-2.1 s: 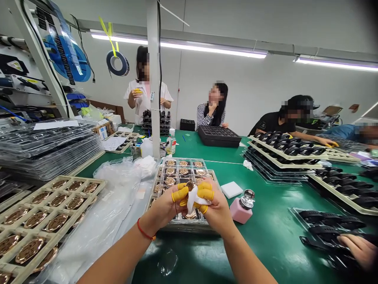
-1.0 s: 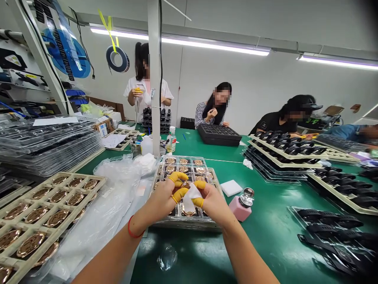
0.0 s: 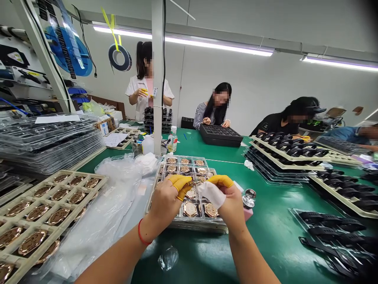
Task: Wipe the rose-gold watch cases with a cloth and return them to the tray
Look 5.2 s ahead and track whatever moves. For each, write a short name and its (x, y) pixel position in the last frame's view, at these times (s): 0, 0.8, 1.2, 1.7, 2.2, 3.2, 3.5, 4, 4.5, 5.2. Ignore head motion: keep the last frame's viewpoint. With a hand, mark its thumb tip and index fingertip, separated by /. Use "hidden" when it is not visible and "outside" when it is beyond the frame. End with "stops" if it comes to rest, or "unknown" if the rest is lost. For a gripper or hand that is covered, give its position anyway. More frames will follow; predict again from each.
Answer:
white wiping cloth: (211, 193) (219, 178) (213, 185) (258, 181) (246, 202) (194, 200) (197, 200) (201, 203) (214, 203) (205, 204)
rose-gold watch case: (188, 188) (184, 171) (186, 180) stops
rose-gold watch case: (191, 194) (191, 194) (195, 195) (194, 194) (193, 197) (190, 198) (194, 196) (198, 197) (205, 200) (197, 198)
left hand: (187, 185)/(191, 180) (183, 171)/(182, 167) (191, 188)/(188, 187) (190, 193)/(186, 193) (191, 194)/(187, 191) (185, 196)/(188, 203) (188, 194)/(191, 202) (192, 195)/(193, 202) (202, 200)/(204, 197) (196, 198)/(197, 198)
right hand: (203, 186)/(203, 179) (213, 173)/(210, 173) (216, 182)/(218, 190) (265, 179)/(259, 180) (248, 212)/(240, 205) (198, 194)/(196, 191) (200, 193)/(199, 194) (201, 195)/(201, 194) (207, 195)/(202, 193) (200, 198)/(200, 197)

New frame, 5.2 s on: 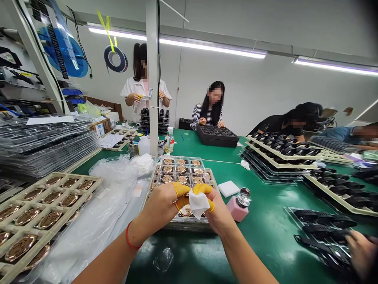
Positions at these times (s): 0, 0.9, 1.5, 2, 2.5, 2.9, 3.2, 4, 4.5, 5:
white wiping cloth: (198, 203) (194, 198) (194, 194) (199, 193) (195, 200) (201, 189) (203, 192) (202, 204) (200, 208) (229, 182)
rose-gold watch case: (189, 196) (186, 197) (187, 196) (195, 201) (189, 192) (191, 190) (194, 191) (192, 193) (194, 194) (186, 190)
left hand: (190, 198)/(192, 197) (198, 198)/(198, 194) (190, 200)/(194, 200) (194, 201)/(199, 201) (191, 196)/(191, 181) (189, 193)/(192, 185) (191, 191)/(192, 189) (194, 190)/(194, 188) (194, 190)/(200, 198) (189, 190)/(191, 194)
right hand: (194, 197)/(194, 196) (196, 201)/(194, 197) (193, 196)/(192, 191) (197, 192)/(196, 185) (194, 197)/(189, 192) (199, 193)/(193, 184) (202, 192)/(195, 188) (197, 200)/(190, 194) (203, 202)/(198, 203) (230, 183)/(221, 176)

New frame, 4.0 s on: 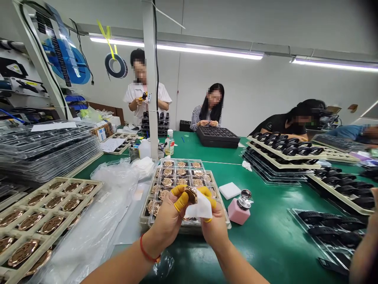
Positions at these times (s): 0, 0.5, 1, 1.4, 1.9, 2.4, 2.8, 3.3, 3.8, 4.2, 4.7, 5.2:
white wiping cloth: (200, 207) (198, 211) (227, 184) (223, 190) (212, 194) (194, 196) (191, 205) (206, 200) (198, 204) (197, 202) (203, 195) (201, 192)
rose-gold watch case: (187, 214) (187, 214) (187, 214) (188, 214) (189, 213) (189, 202) (183, 204) (198, 204) (193, 200) (193, 207) (195, 202) (196, 197)
clear protective film: hidden hidden hidden hidden hidden hidden hidden (151, 194) (166, 265) stops
left hand: (191, 193)/(192, 191) (192, 193)/(199, 200) (188, 193)/(191, 196) (184, 212)/(181, 215) (188, 215)/(184, 211) (197, 198)/(194, 194) (189, 195)/(189, 195) (150, 204)/(155, 199) (165, 262)/(174, 244) (198, 207)/(198, 208) (200, 201)/(196, 205) (196, 203)/(199, 203)
right hand: (194, 203)/(188, 197) (202, 204)/(196, 206) (227, 185)/(218, 178) (224, 190)/(213, 186) (212, 195)/(206, 197) (194, 200)/(187, 194) (189, 205)/(183, 190) (202, 204)/(202, 199) (199, 200)/(197, 190) (199, 200)/(198, 198) (207, 188)/(203, 190) (204, 194)/(199, 182)

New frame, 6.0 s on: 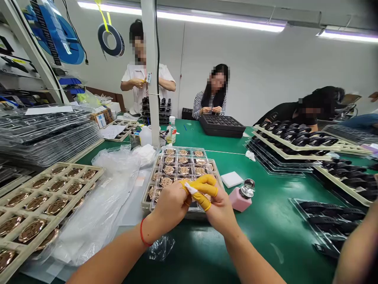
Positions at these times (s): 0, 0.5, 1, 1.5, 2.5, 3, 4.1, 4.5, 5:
white wiping cloth: (191, 189) (197, 186) (199, 180) (196, 196) (204, 190) (205, 194) (205, 191) (204, 194) (204, 197)
rose-gold watch case: (190, 194) (193, 192) (189, 184) (191, 191) (195, 192) (194, 189) (192, 181) (191, 183) (190, 192)
left hand: (190, 190)/(191, 198) (191, 190)/(195, 191) (190, 185)/(194, 180) (186, 187)/(191, 190) (200, 194)/(195, 216) (192, 192)/(194, 191) (197, 184)/(193, 191) (196, 189)/(191, 199) (190, 195)/(185, 209)
right hand: (196, 192)/(193, 189) (198, 191)/(196, 187) (199, 184)/(194, 182) (190, 199)/(192, 195) (202, 186)/(199, 195) (197, 191)/(196, 188) (191, 193)/(197, 184) (189, 195)/(192, 182) (194, 199)/(192, 196)

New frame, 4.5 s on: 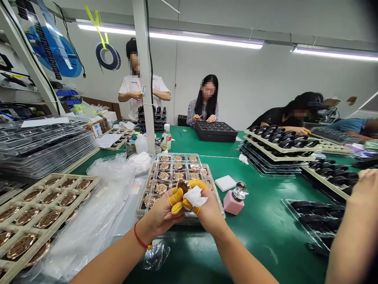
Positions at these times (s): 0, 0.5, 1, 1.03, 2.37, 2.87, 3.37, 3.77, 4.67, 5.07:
white wiping cloth: (195, 197) (193, 200) (186, 210) (186, 210) (233, 171) (247, 171) (251, 167) (254, 168) (241, 234) (241, 234)
rose-gold watch case: (184, 188) (182, 197) (187, 191) (187, 191) (182, 206) stops
rose-gold watch case: (193, 159) (193, 159) (193, 159) (193, 159) (193, 159) (193, 159) (193, 159) (193, 159) (194, 156) (193, 179)
left hand: (187, 192)/(183, 203) (181, 199)/(177, 213) (188, 191)/(185, 202) (187, 190)/(186, 201) (199, 207)/(202, 210) (223, 267)/(244, 273) (181, 164)/(178, 164) (182, 164)/(179, 163) (196, 156)/(193, 155) (200, 180)/(196, 181)
right hand: (181, 199)/(184, 186) (185, 203)/(183, 200) (197, 197)/(185, 189) (197, 197)/(184, 189) (232, 165)/(230, 167) (245, 167)/(244, 169) (248, 165)/(243, 165) (253, 166)/(247, 165) (241, 167)/(236, 166) (250, 170)/(240, 171)

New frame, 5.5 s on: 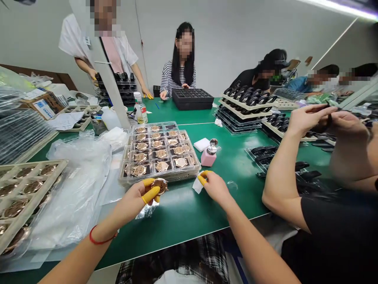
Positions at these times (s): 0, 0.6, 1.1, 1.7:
white wiping cloth: (198, 184) (149, 174) (151, 155) (156, 149)
rose-gold watch case: (159, 186) (146, 175) (152, 147) (149, 144)
left hand: (162, 187)/(165, 188) (158, 172)/(160, 178) (151, 155)/(156, 162) (156, 151)/(159, 153)
right hand: (201, 177)/(201, 180) (156, 169)/(150, 166) (158, 154)/(156, 151) (163, 147)/(160, 144)

